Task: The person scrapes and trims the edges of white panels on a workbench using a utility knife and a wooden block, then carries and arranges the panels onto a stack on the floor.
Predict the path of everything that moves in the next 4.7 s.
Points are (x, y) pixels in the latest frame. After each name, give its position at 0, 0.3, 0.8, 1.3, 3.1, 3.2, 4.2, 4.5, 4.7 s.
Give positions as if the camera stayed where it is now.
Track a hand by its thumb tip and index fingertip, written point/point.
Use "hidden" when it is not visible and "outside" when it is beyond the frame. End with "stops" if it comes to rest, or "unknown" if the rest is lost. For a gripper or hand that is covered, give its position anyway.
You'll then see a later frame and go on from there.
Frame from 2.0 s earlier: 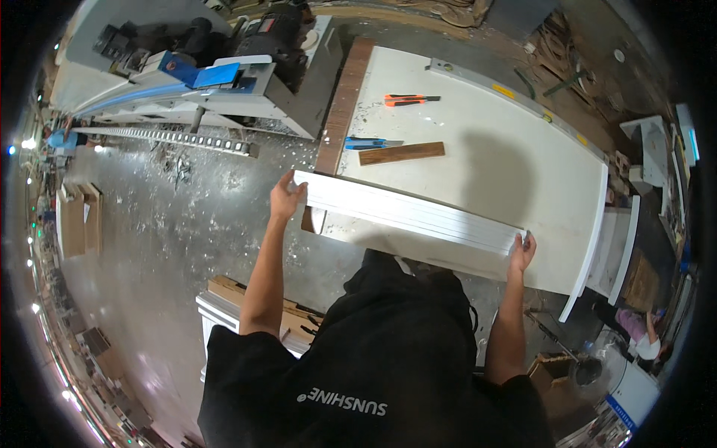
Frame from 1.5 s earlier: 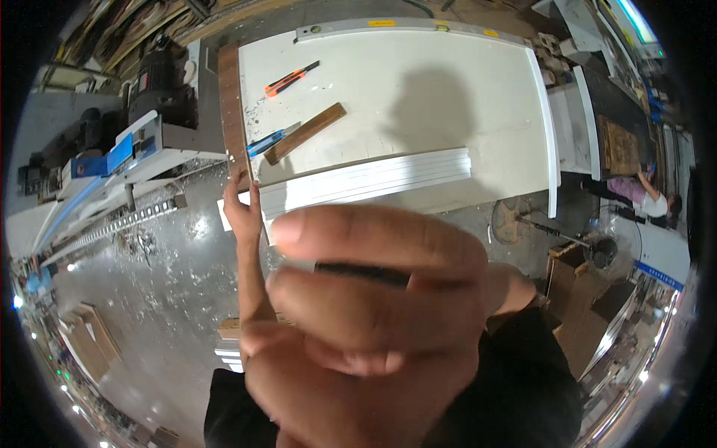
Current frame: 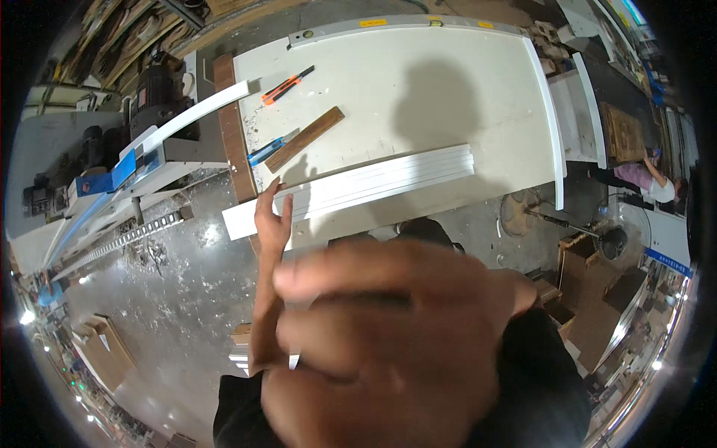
stack of long white panels: (356, 186) (345, 191) (340, 192) (347, 193) (359, 179) (355, 180) (350, 174) (352, 174) (347, 171)
long white panel strip: (179, 121) (179, 121) (179, 121) (190, 119) (380, 168) (374, 172) hidden hidden hidden
left hand: (289, 197)/(278, 180) (327, 219)/(306, 172) (333, 212)/(316, 179) (194, 132)/(184, 108) (331, 232)/(309, 210) (334, 235)/(311, 214) (247, 195)/(228, 194) stops
right hand: (301, 319)/(313, 388) (378, 204)/(363, 155) (372, 199)/(369, 162) (378, 202)/(375, 168) (431, 161)/(455, 135) (432, 161)/(456, 136) (462, 137)/(464, 129) (456, 137)/(462, 126) (450, 137)/(457, 127)

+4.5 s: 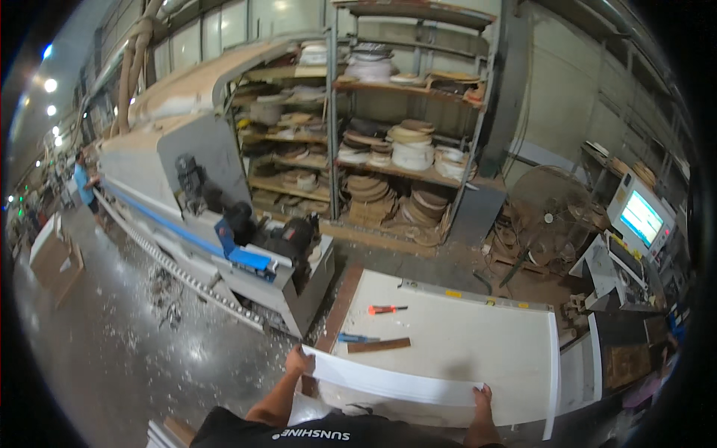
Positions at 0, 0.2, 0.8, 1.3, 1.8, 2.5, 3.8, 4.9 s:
stack of long white panels: (390, 384) (386, 381) (384, 384) (384, 385) (385, 386) (385, 386) (399, 387) (431, 359)
long white panel strip: hidden hidden (326, 265) (326, 265) (326, 265) (388, 295) (500, 364) hidden
left hand: (314, 355)/(299, 345) (312, 354)/(296, 343) (306, 356)/(296, 347) (304, 353)/(294, 345) (331, 322)/(327, 304) (342, 323)/(356, 311) (411, 375)/(414, 371) (415, 379)/(441, 340)
right hand: (472, 387)/(479, 381) (467, 387)/(475, 382) (465, 390)/(476, 384) (458, 386)/(484, 378) (400, 403)/(419, 385) (419, 422)/(436, 412) (450, 401)/(472, 401) (392, 402)/(408, 384)

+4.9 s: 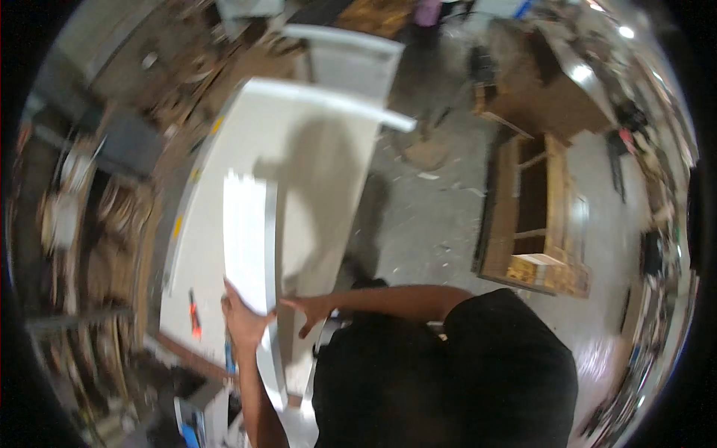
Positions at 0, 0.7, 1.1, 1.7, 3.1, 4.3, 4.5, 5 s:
stack of long white panels: (251, 274) (263, 364) (293, 351) (301, 333) (310, 322) (287, 353) (287, 355) (286, 359)
brown wooden block: (238, 332) (238, 332) (238, 332) (241, 327) (274, 418) (272, 417) stops
left hand: (271, 318)/(220, 287) (250, 440)/(236, 409) (297, 384)/(305, 379) (261, 328)/(238, 328) (276, 420)/(273, 415) (271, 422)/(272, 412) stops
right hand: (300, 341)/(281, 309) (290, 348)/(240, 334) (317, 329)/(276, 324) (324, 315)/(279, 312) (310, 220)/(311, 207) (298, 400)/(261, 391) stops

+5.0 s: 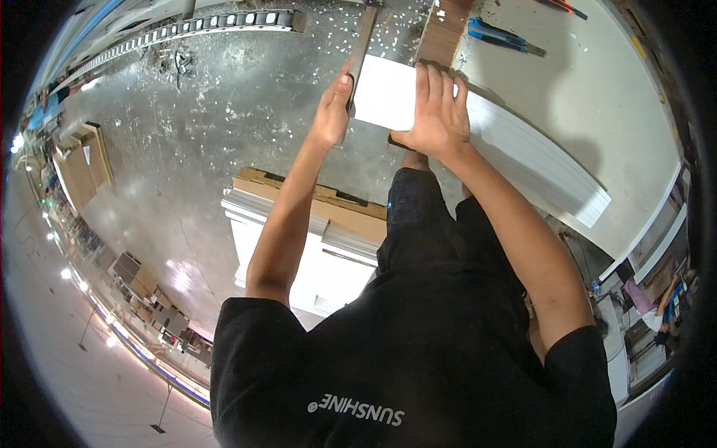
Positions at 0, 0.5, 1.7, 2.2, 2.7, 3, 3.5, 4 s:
left hand: (347, 74)/(354, 62) (351, 74)/(355, 60) (351, 74)/(356, 62) (340, 54)/(349, 51) (355, 55)/(375, 74) (348, 61)/(371, 77) (349, 64)/(372, 79) (360, 65)/(356, 53)
right hand: (399, 123)/(424, 65) (399, 125)/(424, 64) (398, 122)/(425, 66) (399, 124)/(425, 66) (399, 131)/(424, 70) (400, 133)/(422, 72) (396, 140)/(418, 77) (395, 139)/(417, 76)

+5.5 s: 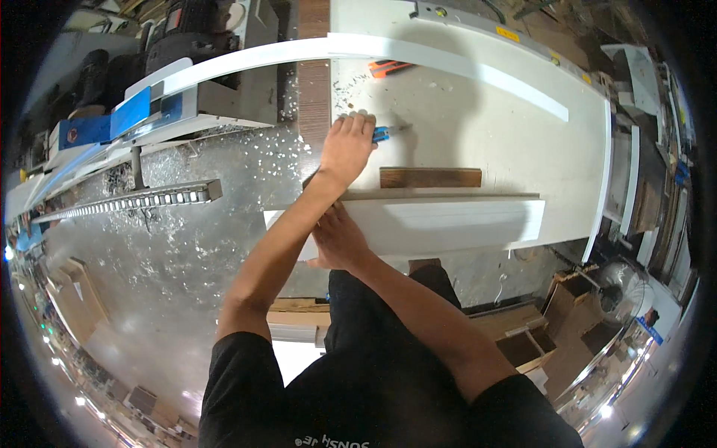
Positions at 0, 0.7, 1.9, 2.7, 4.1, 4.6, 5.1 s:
stack of long white panels: (409, 226) (371, 224) (359, 224) (362, 224) (377, 223) (404, 227) (429, 222)
blue utility knife: (379, 134) (281, 268) (290, 242) (285, 231) (263, 197) (318, 160) (329, 164)
left hand: (376, 147)/(371, 115) (281, 272)/(287, 260) (288, 249)/(297, 235) (284, 236)/(295, 222) (265, 202)/(271, 192) (307, 161)/(294, 149) (264, 198)/(262, 207)
right hand: (312, 261)/(305, 210) (328, 245)/(316, 194) (336, 244)/(322, 191) (334, 245)/(322, 192) (324, 248)/(315, 198) (330, 252)/(338, 198) (450, 206)/(455, 185)

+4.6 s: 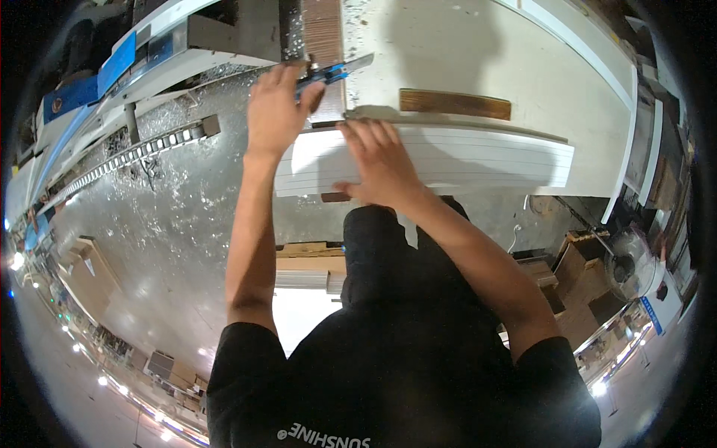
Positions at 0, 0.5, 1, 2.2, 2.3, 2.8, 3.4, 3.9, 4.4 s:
stack of long white panels: (426, 159) (453, 156) stops
long white panel strip: (426, 132) (439, 131) (428, 122) (553, 167) (555, 173) (572, 182) (536, 177) (513, 157) (467, 116)
left hand: (314, 82)/(299, 70) (267, 130)/(267, 142) (260, 128)/(268, 130) (327, 231)/(350, 197) (391, 224)/(400, 194) (490, 246)/(488, 205) (552, 280)/(539, 244) (437, 301)/(425, 233) (272, 135)/(264, 131)
right hand: (342, 185)/(351, 124) (477, 140)/(482, 119) (473, 131)/(474, 113) (589, 181)/(617, 154) (590, 183)/(618, 160) (593, 185)/(621, 169) (595, 168)/(619, 153) (584, 156)/(607, 137) (519, 135)/(520, 112)

